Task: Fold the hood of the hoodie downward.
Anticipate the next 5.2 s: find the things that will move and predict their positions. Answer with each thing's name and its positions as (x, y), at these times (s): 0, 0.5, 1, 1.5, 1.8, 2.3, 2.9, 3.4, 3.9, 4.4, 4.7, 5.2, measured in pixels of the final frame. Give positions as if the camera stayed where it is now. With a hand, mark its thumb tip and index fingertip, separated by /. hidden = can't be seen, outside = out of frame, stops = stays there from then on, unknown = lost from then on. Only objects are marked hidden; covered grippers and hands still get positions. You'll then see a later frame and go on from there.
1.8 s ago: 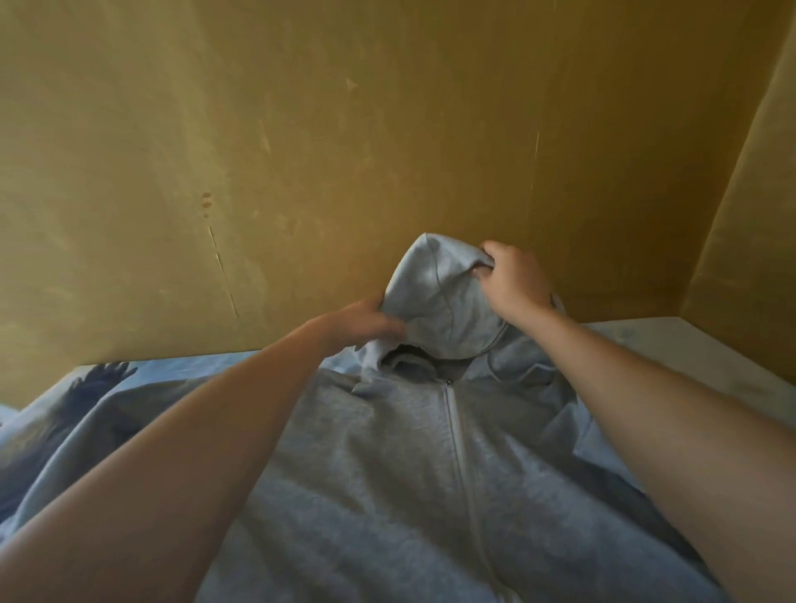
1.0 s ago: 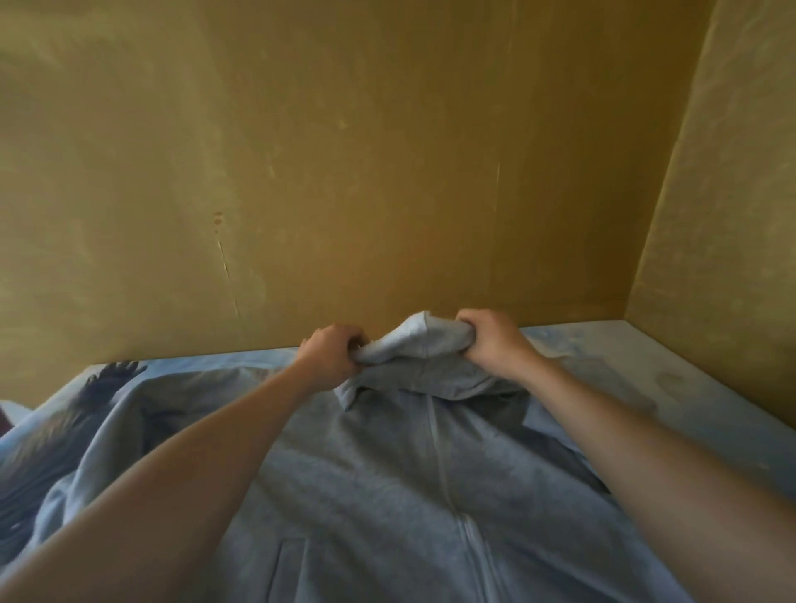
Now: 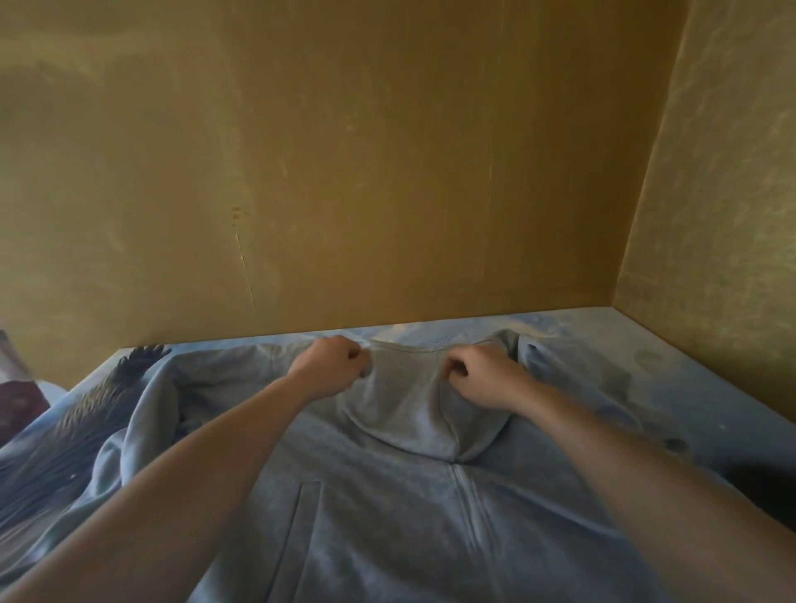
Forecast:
gray zip-up hoodie: (445, 479) (443, 476) (439, 474) (440, 478) (441, 473) (441, 471) (435, 473) (435, 473) (432, 468) (437, 472) (439, 470) (462, 485)
left hand: (363, 350)/(357, 377) (354, 327)/(342, 361) (357, 334)/(361, 328) (353, 359)/(343, 326) (371, 343)/(370, 324) (485, 357)/(480, 350) (507, 379)/(485, 349) (511, 383)/(485, 348) (510, 375)/(476, 336) (505, 378)/(473, 347) (506, 380)/(473, 348) (547, 375)/(518, 340)
right hand: (451, 369)/(442, 379) (380, 379)/(385, 357) (374, 404)/(383, 353) (382, 416)/(388, 369) (405, 371)/(413, 352) (512, 384)/(517, 362) (573, 380)/(597, 367) (503, 344)/(515, 355) (487, 327)/(493, 334) (485, 331)/(487, 336) (483, 330)/(489, 340) (561, 322)/(569, 324)

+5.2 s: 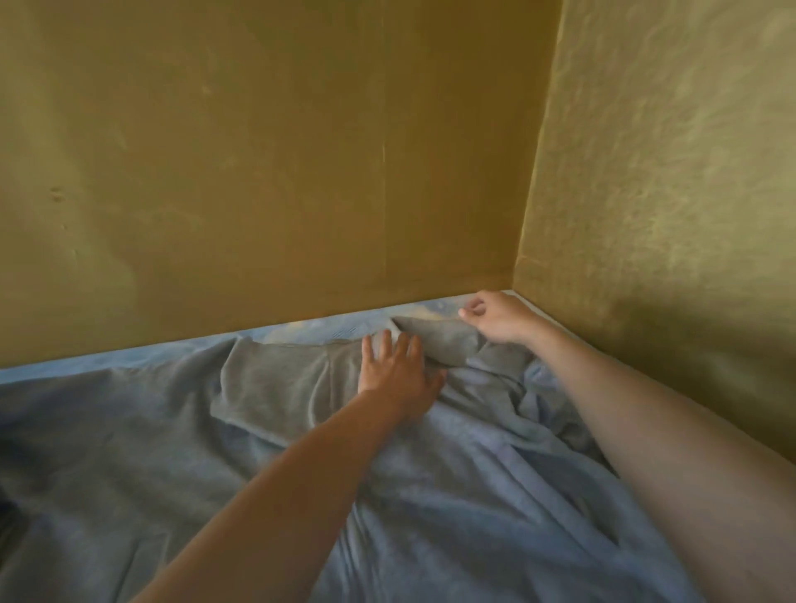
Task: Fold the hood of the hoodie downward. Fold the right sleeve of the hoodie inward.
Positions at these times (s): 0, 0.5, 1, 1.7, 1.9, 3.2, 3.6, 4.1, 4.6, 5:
gray zip-up hoodie: (361, 497) (333, 464) (322, 463) (324, 466) (332, 463) (336, 476) (337, 478) (342, 482) (352, 488) (338, 475)
left hand: (444, 368)/(417, 332) (544, 393)/(513, 381) (542, 375)/(494, 368) (569, 349)/(568, 292) (564, 341)/(557, 328) (364, 278)/(352, 313) (294, 293)/(267, 325) (406, 359)/(395, 329) (423, 353)/(412, 342) (362, 303)/(354, 303)
right hand: (458, 310)/(468, 311) (530, 331)/(580, 367) (578, 361)/(581, 360) (659, 320)/(639, 320) (626, 328)/(626, 323) (436, 301)/(404, 288) (407, 362)/(354, 362) (495, 331)/(472, 332) (510, 377)/(530, 371) (475, 316)/(490, 307)

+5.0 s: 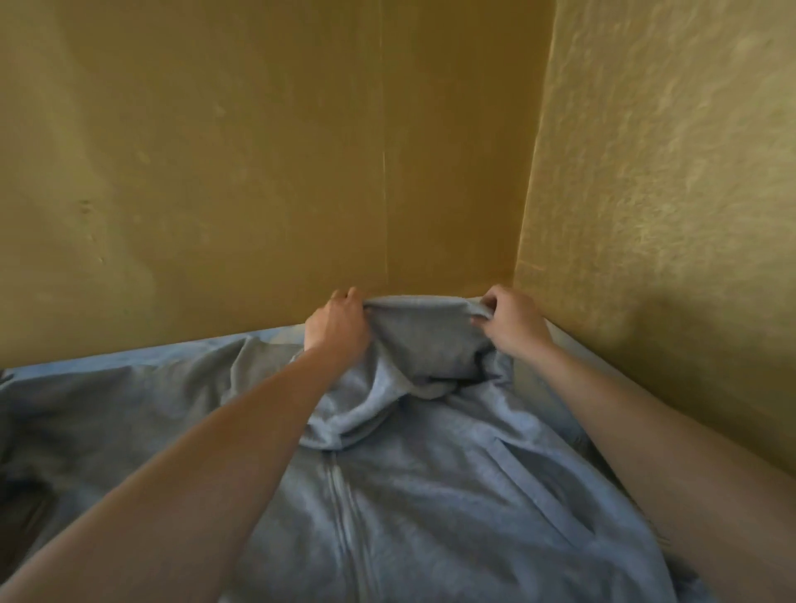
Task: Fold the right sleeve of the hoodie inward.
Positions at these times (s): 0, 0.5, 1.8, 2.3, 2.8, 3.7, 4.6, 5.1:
gray zip-up hoodie: (336, 466) (335, 469) (344, 486) (341, 492) (340, 496) stops
left hand: (361, 306)/(354, 306) (311, 284)/(308, 276) (340, 373)/(323, 395) (364, 378)/(356, 400) (329, 427)/(353, 421) (291, 372)/(275, 358) (218, 415)/(192, 406) (197, 433)/(170, 424)
right hand: (467, 319)/(481, 310) (431, 338)/(455, 325) (400, 375)/(376, 354) (390, 369)/(380, 372) (387, 368)/(371, 372) (348, 420)/(355, 342) (282, 428)/(319, 364) (284, 433)/(322, 371)

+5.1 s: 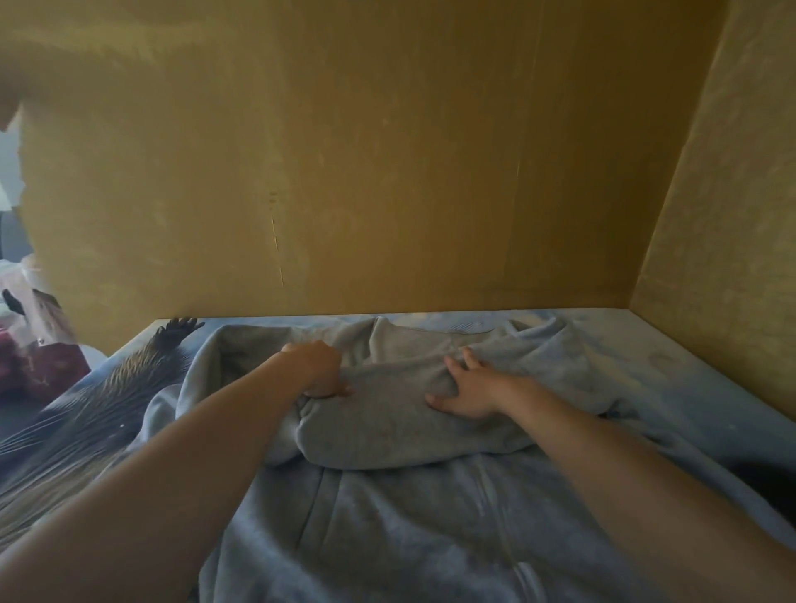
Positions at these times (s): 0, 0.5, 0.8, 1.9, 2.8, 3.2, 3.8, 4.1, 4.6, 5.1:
gray zip-up hoodie: (463, 466) (466, 463) (464, 460) (472, 461) (479, 458) (485, 460) (490, 457) (486, 452) (489, 457) (471, 451)
left hand: (352, 386)/(328, 376) (389, 357)/(395, 334) (469, 346)/(468, 332) (553, 318)/(523, 332) (566, 308)/(554, 316) (572, 315)/(556, 325) (575, 320)/(555, 329) (578, 319)/(554, 320) (603, 336)/(585, 323) (669, 419)/(641, 396)
right hand: (423, 398)/(448, 353) (463, 380)/(480, 342) (526, 367)/(542, 335) (617, 416)/(634, 412) (641, 425)/(666, 417) (649, 425)/(676, 423) (646, 422)/(678, 424) (646, 421)/(672, 425) (694, 433)/(692, 439) (731, 466)/(760, 515)

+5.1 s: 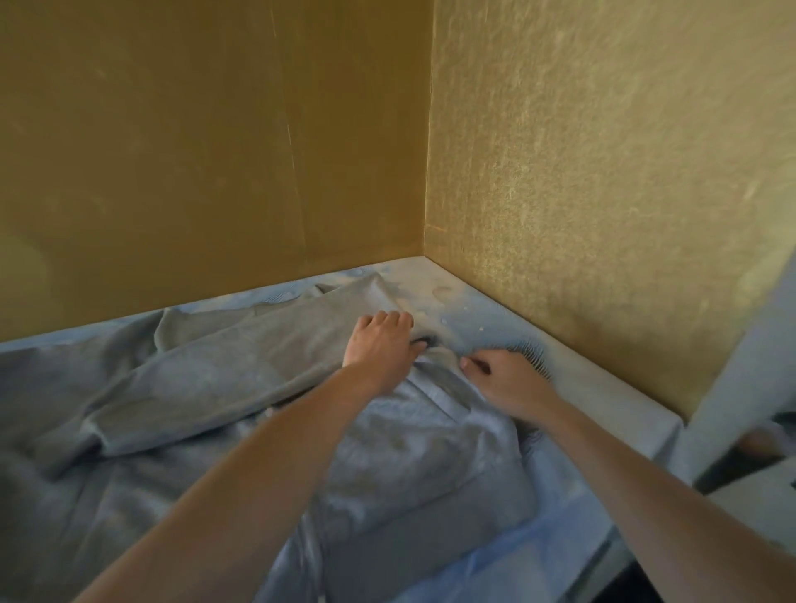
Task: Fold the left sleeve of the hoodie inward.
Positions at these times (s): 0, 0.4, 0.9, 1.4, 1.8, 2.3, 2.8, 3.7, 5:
gray zip-up hoodie: (267, 416) (270, 425) (272, 428) (275, 437) (275, 437) (278, 442) (268, 441) (276, 443) (276, 417)
left hand: (424, 336)/(408, 324) (450, 386)/(432, 357) (464, 417)/(440, 384) (462, 443)/(437, 391) (459, 440)/(435, 391) (412, 427)/(390, 384) (220, 393)/(200, 365) (116, 384)/(102, 388) (314, 340)/(298, 329)
right hand: (461, 359)/(480, 387) (479, 387)/(496, 410) (476, 427)/(503, 423) (470, 418)/(504, 435) (486, 416)/(516, 428) (430, 428)/(442, 404) (293, 397)/(307, 371) (249, 417)/(254, 366) (396, 310)/(402, 312)

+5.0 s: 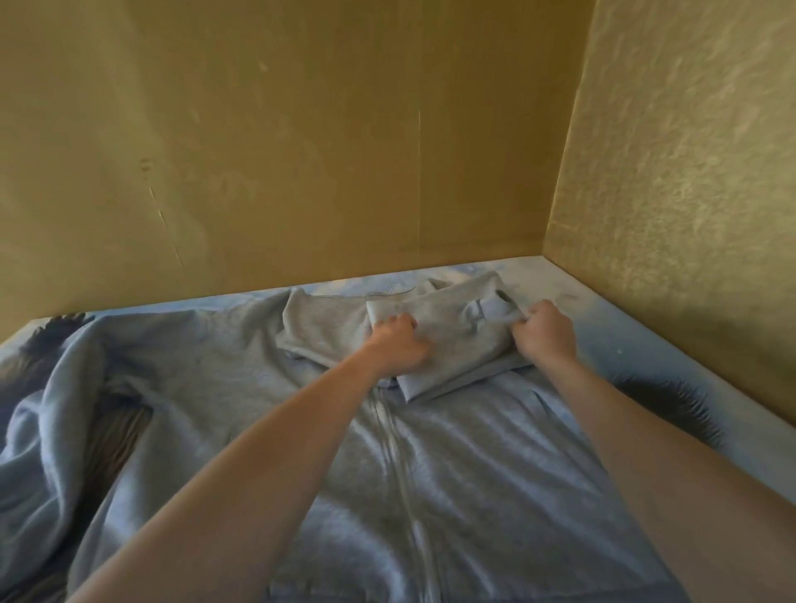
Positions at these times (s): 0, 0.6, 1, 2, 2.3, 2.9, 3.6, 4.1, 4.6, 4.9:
gray zip-up hoodie: (383, 410) (381, 413) (362, 414) (339, 397) (334, 398) (354, 402) (373, 410) (391, 414) stops
left hand: (429, 340)/(412, 325) (392, 345)/(370, 314) (272, 347)/(250, 318) (50, 412)/(25, 428) (57, 368)/(48, 381) (43, 310)/(45, 321) (263, 279)/(267, 274) (371, 297)/(362, 282) (344, 303)/(336, 288) (293, 312)/(289, 293)
right hand: (519, 319)/(524, 320) (425, 333)/(452, 312) (329, 333)/(357, 310) (93, 392)/(105, 371) (73, 363)/(99, 391) (122, 379)/(118, 376) (344, 298)/(349, 306) (447, 306)/(459, 310) (463, 320)/(483, 322) (409, 309)/(426, 306)

